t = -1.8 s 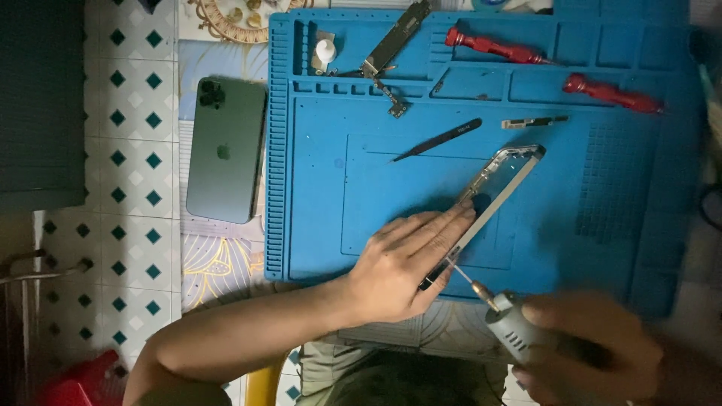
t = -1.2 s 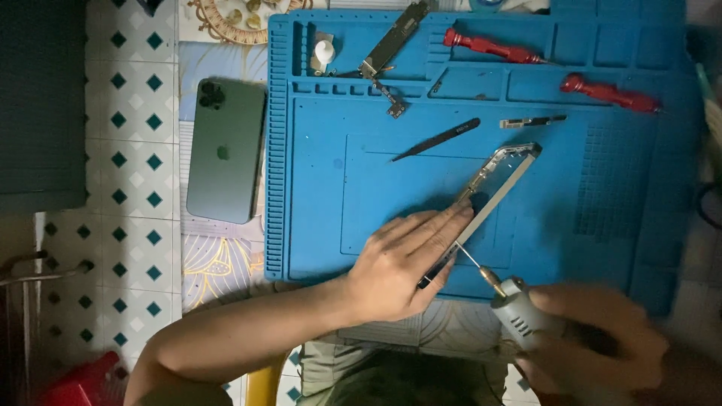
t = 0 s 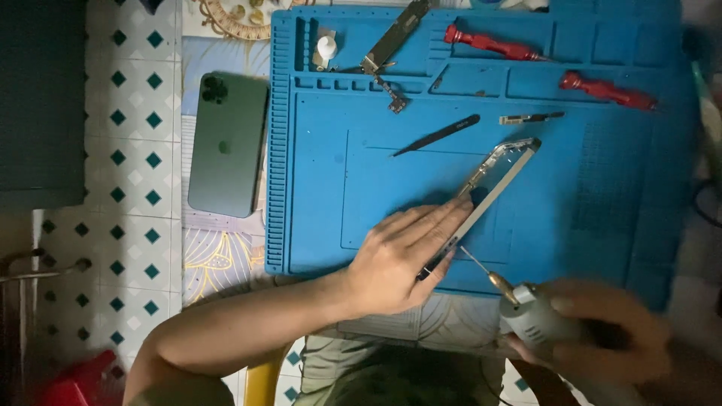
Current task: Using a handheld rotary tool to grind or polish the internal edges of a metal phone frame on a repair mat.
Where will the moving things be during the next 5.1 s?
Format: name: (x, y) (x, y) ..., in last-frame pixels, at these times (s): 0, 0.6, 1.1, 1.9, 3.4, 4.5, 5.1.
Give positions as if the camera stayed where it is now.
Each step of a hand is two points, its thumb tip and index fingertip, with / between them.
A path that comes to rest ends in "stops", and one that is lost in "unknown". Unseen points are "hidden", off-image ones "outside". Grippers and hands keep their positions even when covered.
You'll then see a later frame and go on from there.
phone frame with patterned back: (476, 208) (476, 217) (477, 209) (475, 209) (464, 226) (471, 248) (471, 248)
grey corded rotary tool: (561, 355) (560, 347) (554, 360) (552, 355) (626, 259) (559, 302) (584, 272)
left hand: (452, 250)/(467, 208) (451, 254)/(467, 215) (452, 253)/(467, 212) (451, 254)/(466, 212) (433, 217)/(446, 182) (455, 237)/(462, 220) (458, 250)/(460, 245)
right hand: (556, 356)/(552, 298) (505, 339)/(528, 321) (508, 353)/(522, 325) (523, 359)/(528, 292) (559, 240)/(634, 236) (539, 317)/(534, 274) (604, 287)/(548, 232)

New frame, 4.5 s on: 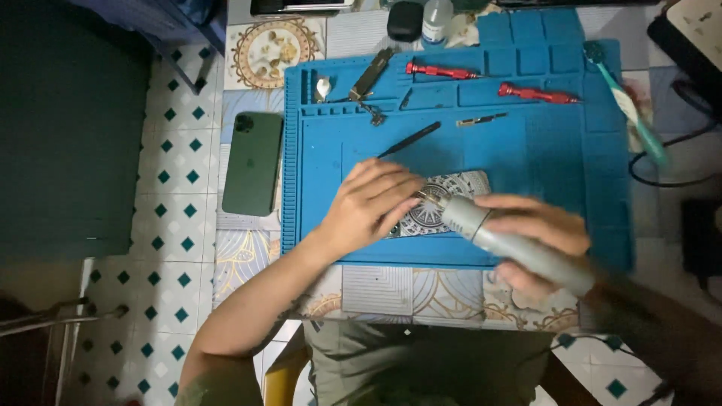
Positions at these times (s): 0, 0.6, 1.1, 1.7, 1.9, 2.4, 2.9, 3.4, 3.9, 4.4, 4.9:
grey corded rotary tool: (510, 242) (520, 211) (501, 204) (500, 222) (499, 225) (508, 232) (512, 226) stops
left hand: (422, 200)/(426, 186) (423, 206)/(425, 203) (419, 207)/(419, 203) (428, 228)/(419, 226) (433, 227)/(431, 224) (435, 240)/(448, 239) (435, 230)/(446, 232) (435, 235)/(447, 237) (439, 230)/(442, 232) (439, 231)/(437, 232) (443, 235)/(443, 233)
right hand: (499, 261)/(489, 225) (536, 220)/(495, 191) (552, 184)/(465, 219) (469, 251)/(473, 193) (455, 242)/(444, 206) (457, 256)/(446, 228) (455, 239)/(449, 211) (456, 240)/(456, 213) (454, 247)/(452, 216) (453, 242)/(454, 213) (448, 246)/(449, 218)

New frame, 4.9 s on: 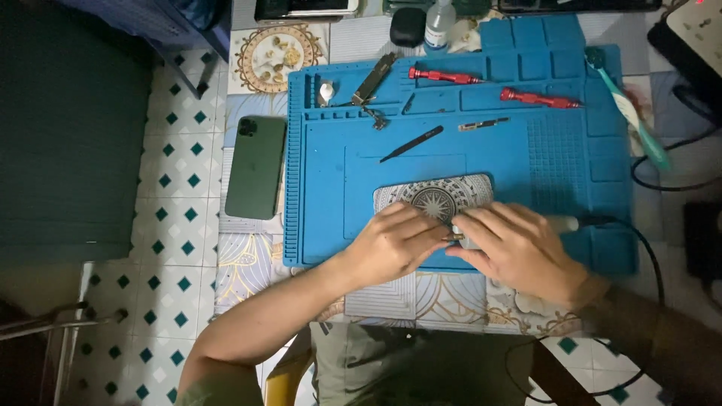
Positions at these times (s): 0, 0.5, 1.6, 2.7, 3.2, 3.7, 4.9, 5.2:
left hand: (446, 240)/(447, 239) (446, 242)/(442, 247) (434, 229)/(435, 233) (448, 246)/(442, 254) (451, 252)/(444, 247) (449, 244)/(446, 239) (448, 256)/(450, 276) (448, 252)/(440, 252)
right hand: (451, 251)/(452, 223) (454, 240)/(457, 231) (461, 237)/(463, 213) (448, 245)/(450, 231) (446, 260)/(447, 234) (457, 258)/(452, 224) (455, 243)/(454, 239) (453, 245)/(452, 236)

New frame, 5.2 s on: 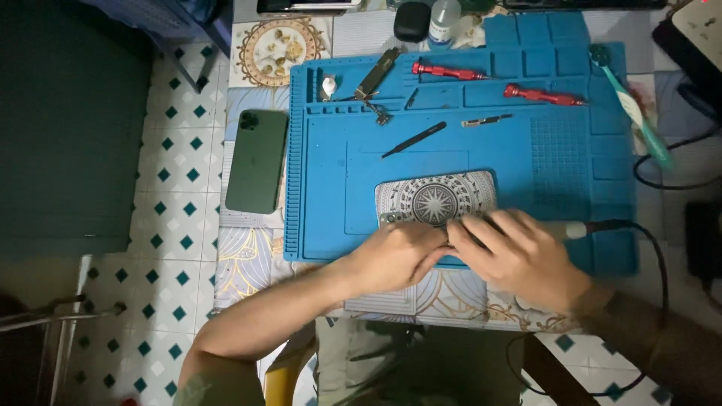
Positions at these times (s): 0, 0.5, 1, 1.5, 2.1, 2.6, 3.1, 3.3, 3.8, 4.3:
left hand: (449, 249)/(441, 249) (458, 252)/(444, 253) (450, 254)/(440, 267) (440, 256)/(441, 288) (447, 264)/(437, 271) (450, 251)/(447, 242) (448, 243)/(442, 244) (449, 243)/(446, 243) (455, 252)/(444, 264) (453, 250)/(436, 263)
right hand: (454, 242)/(454, 234) (455, 253)/(446, 230) (450, 252)/(445, 223) (451, 257)/(446, 242) (458, 255)/(452, 242) (463, 253)/(448, 222) (456, 254)/(445, 220) (455, 251)/(443, 224) (455, 258)/(450, 236) (452, 258)/(446, 236)

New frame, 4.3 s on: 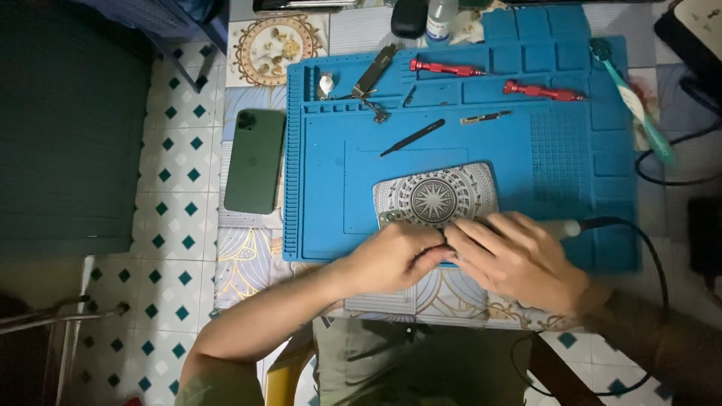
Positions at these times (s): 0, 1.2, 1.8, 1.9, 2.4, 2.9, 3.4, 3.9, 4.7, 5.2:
grey corded rotary tool: (516, 237) (524, 228) (527, 228) (526, 227) (525, 228) (524, 228) (521, 227) (523, 228) (521, 233) (514, 252)
left hand: (452, 249)/(435, 262) (435, 226)/(435, 229) (437, 222)/(437, 222) (437, 222)/(436, 222) (436, 223)/(433, 224) (434, 226)/(440, 229) (443, 238)/(439, 223) (433, 229)/(432, 238) (449, 243)/(445, 251) (453, 259)/(442, 252)
right hand: (451, 256)/(446, 234) (466, 237)/(458, 213) (467, 236)/(461, 213) (468, 236)/(463, 211) (464, 236)/(459, 214) (462, 236)/(457, 213) (460, 238)/(455, 215) (464, 241)/(458, 218) (457, 245)/(450, 226) (460, 267)/(444, 240)

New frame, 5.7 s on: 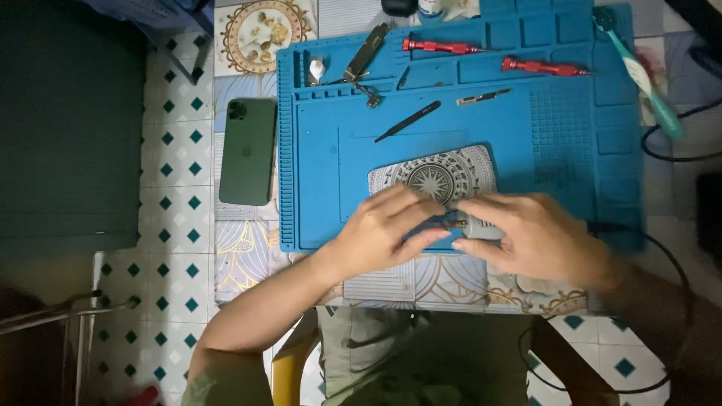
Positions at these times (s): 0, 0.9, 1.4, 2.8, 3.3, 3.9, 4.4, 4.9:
grey corded rotary tool: (520, 227) (515, 218) (517, 216) (514, 220) (513, 219) (510, 216) stops
left hand: (447, 237)/(445, 218) (445, 222)/(440, 221) (446, 225)/(445, 223) (444, 234)/(441, 241) (444, 226)/(446, 223) (443, 226)/(439, 222) (446, 226)/(439, 247) (444, 233)/(438, 235)
right hand: (459, 247)/(453, 211) (454, 236)/(443, 202) (454, 234)/(445, 204) (452, 235)/(447, 220) (453, 235)/(441, 201) (453, 236)/(450, 203) (453, 229)/(450, 213) (449, 235)/(446, 216)

